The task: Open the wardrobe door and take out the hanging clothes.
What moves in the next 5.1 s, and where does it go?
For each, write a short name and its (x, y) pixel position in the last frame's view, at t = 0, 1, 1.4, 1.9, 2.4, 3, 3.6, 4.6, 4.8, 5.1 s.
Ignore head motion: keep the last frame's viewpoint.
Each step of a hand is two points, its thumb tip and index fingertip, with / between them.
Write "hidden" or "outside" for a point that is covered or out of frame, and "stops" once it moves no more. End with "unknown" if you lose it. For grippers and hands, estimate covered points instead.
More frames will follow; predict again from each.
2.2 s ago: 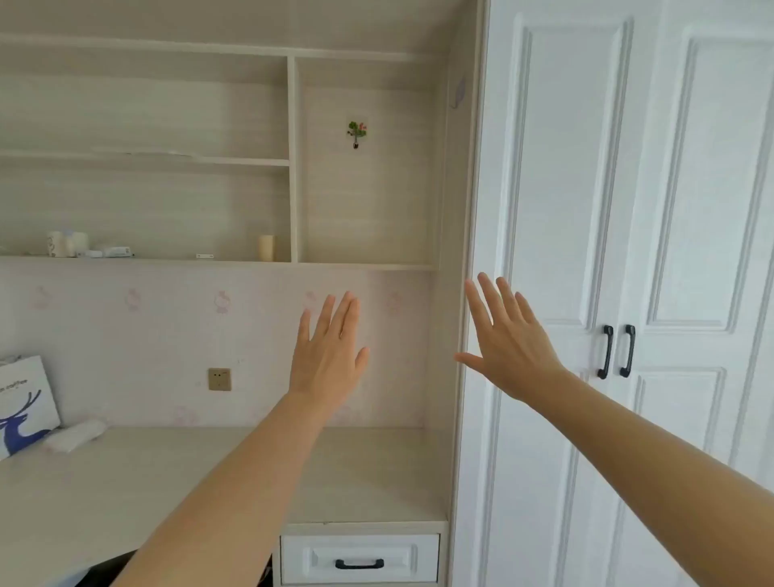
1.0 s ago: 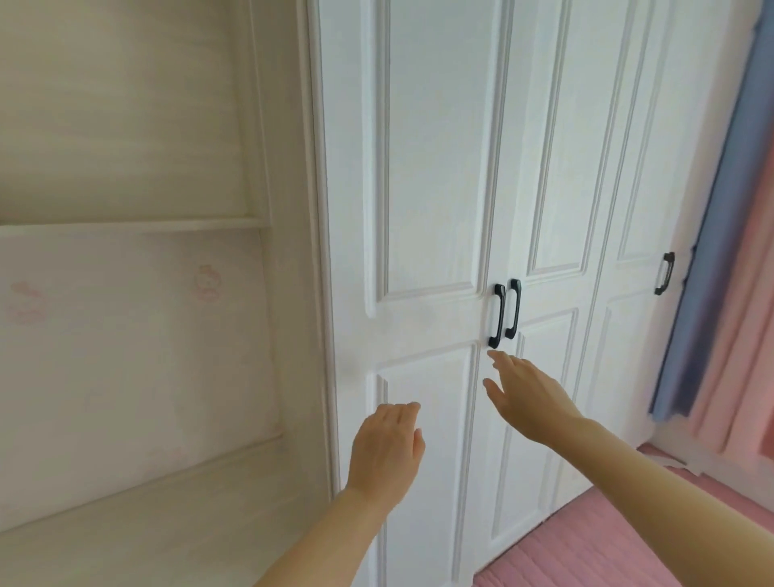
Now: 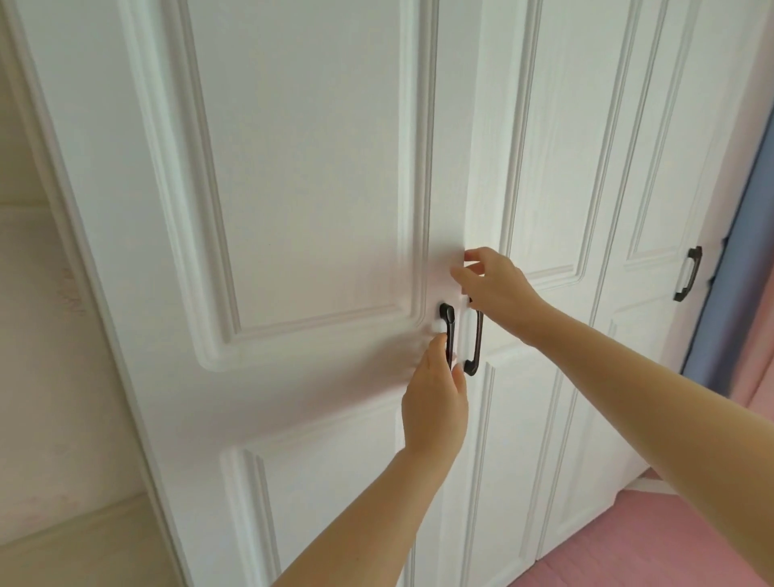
white wardrobe door with black handle: (314, 333) (309, 386) (287, 488) outside outside outside outside outside stops
left hand: (453, 359)/(446, 336) (503, 455)/(498, 406) outside/(517, 530) unknown
right hand: (454, 263)/(458, 253) (532, 305)/(545, 279) (602, 399)/(631, 352) unknown

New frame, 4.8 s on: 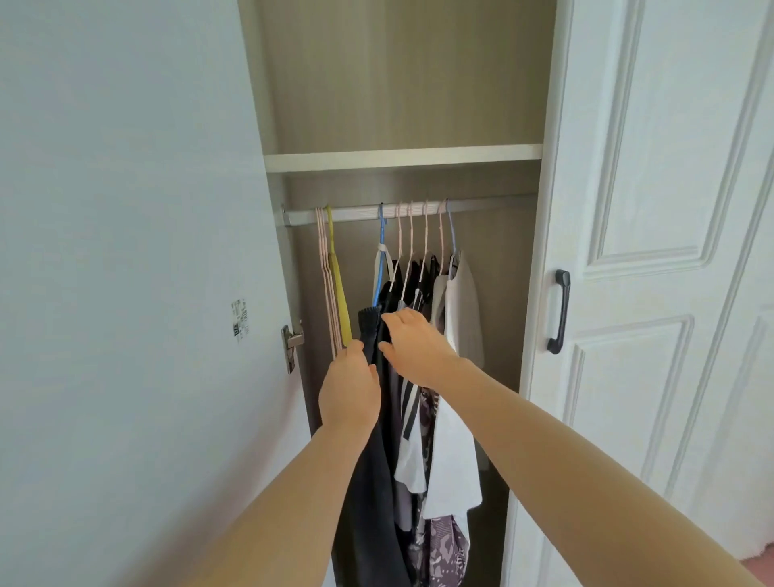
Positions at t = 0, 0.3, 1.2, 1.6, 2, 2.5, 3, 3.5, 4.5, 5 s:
black drawstring pants on blue hanger: (375, 484) (375, 484) (401, 437) (399, 426) (396, 404) (401, 442) (423, 503) outside outside hidden
black top on pink hanger: (388, 411) (388, 411) (429, 384) (432, 376) (433, 357) (448, 392) (527, 488) outside hidden hidden
left hand: (373, 359)/(362, 340) (376, 348)/(371, 332) (410, 300)/(403, 293) (398, 276)/(404, 280) (386, 251)/(392, 250) (385, 277)/(391, 274) (394, 313)/(415, 324) (483, 417)/(498, 420) unknown
right hand: (381, 342)/(387, 316) (379, 344)/(387, 321) (425, 314)/(431, 291) (430, 298)/(425, 288) (426, 272)/(416, 274) (445, 292)/(437, 295) (513, 347)/(499, 352) (740, 485)/(680, 534) unknown

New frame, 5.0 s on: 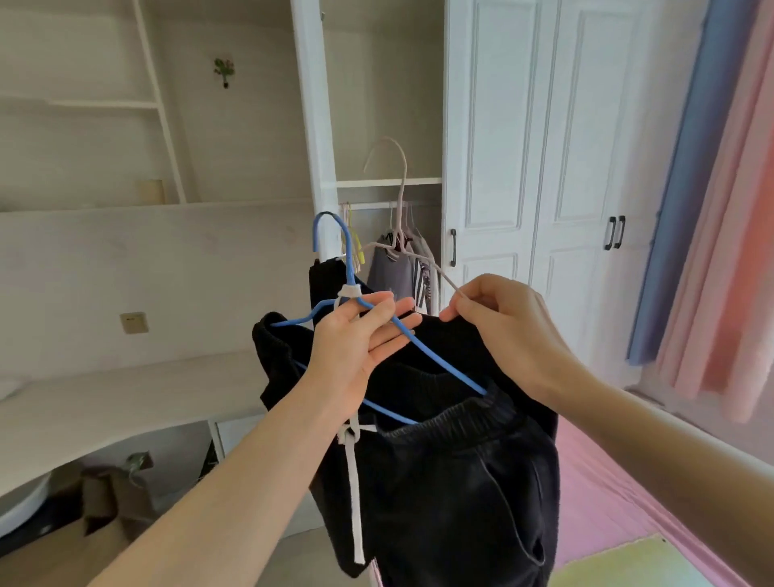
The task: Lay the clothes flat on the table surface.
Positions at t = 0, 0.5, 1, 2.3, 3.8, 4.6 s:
black drawstring pants on blue hanger: (441, 502) (311, 553) outside (12, 551) outside outside
black top on pink hanger: (466, 357) (288, 392) (36, 534) outside outside outside
left hand: (391, 303)/(394, 293) (230, 328)/(234, 309) (6, 439)/(27, 430) outside outside outside
right hand: (460, 296)/(446, 308) (306, 340)/(294, 359) (75, 467)/(61, 493) outside outside outside

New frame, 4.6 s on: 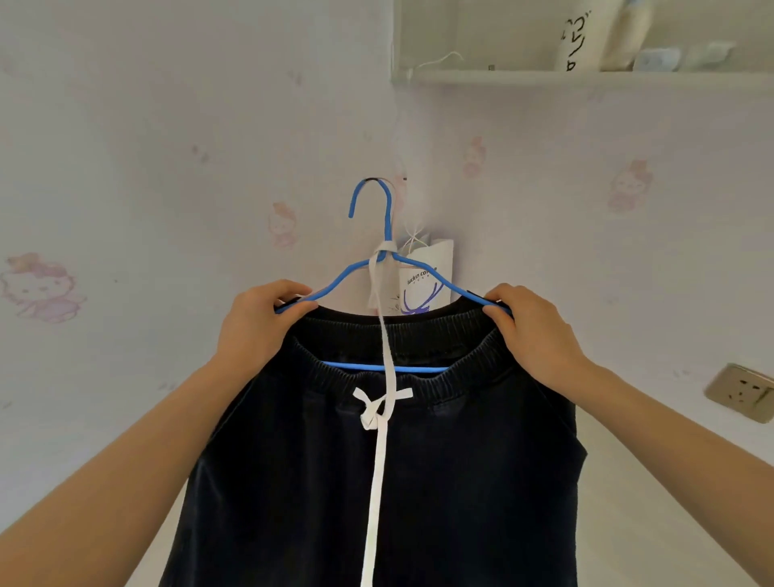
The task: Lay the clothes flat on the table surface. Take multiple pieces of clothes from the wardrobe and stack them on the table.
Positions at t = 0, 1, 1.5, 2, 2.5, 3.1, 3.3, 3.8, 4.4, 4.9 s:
black drawstring pants on blue hanger: (387, 490) (398, 531) (392, 517) (391, 512) (385, 519) (367, 549) stops
black top on pink hanger: (405, 317) (396, 395) (395, 387) (396, 376) hidden hidden hidden hidden hidden hidden
left hand: (314, 301)/(314, 293) (351, 427)/(338, 395) (355, 416)/(340, 388) (357, 401)/(343, 375) (350, 417)/(342, 389) (340, 550)/(340, 512) outside/(328, 576) outside unknown
right hand: (489, 301)/(485, 298) (434, 388)/(435, 390) (431, 380)/(428, 377) (432, 373)/(433, 368) (424, 405)/(429, 384) (423, 547)/(430, 511) outside/(431, 580) outside unknown

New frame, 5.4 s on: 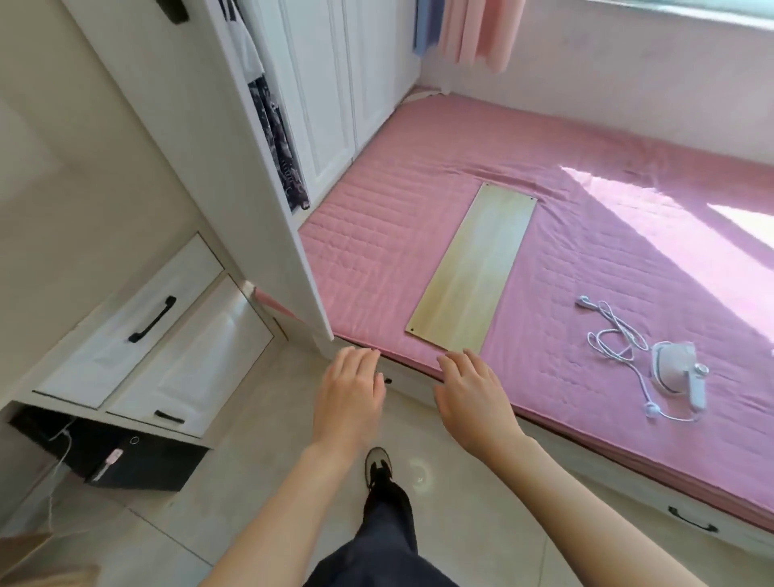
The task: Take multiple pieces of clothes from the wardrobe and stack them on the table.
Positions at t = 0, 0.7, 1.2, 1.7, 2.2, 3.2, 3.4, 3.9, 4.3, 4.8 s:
purple printed T-shirt on pink hanger: hidden (172, 16) (172, 16) (172, 16) (172, 16) (160, 34) (147, 20) (168, 27) (220, 75) (280, 110)
white jersey with black-striped sleeves on pink hanger: hidden outside outside outside outside (195, 1) outside outside (249, 24) (309, 68)
left hand: (377, 376)/(373, 354) (353, 200)/(349, 180) (309, 102)/(299, 93) (233, 3)/outside outside outside outside outside outside outside
right hand: (439, 382)/(441, 360) (393, 209)/(393, 186) (353, 117)/(348, 103) (275, 1)/outside outside outside outside outside outside outside

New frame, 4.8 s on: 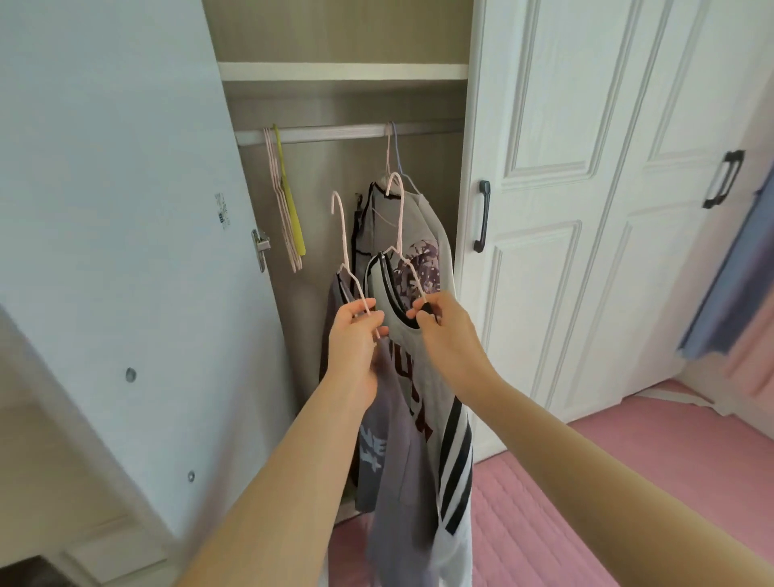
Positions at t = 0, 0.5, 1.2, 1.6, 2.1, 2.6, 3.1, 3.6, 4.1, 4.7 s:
purple printed T-shirt on pink hanger: (389, 454) outside hidden hidden hidden hidden hidden hidden hidden hidden
white jersey with black-striped sleeves on pink hanger: (438, 442) outside hidden hidden hidden hidden hidden hidden hidden outside
left hand: (377, 315)/(376, 304) (399, 472)/(384, 454) outside unknown
right hand: (424, 308)/(414, 301) (407, 485)/(409, 474) outside unknown

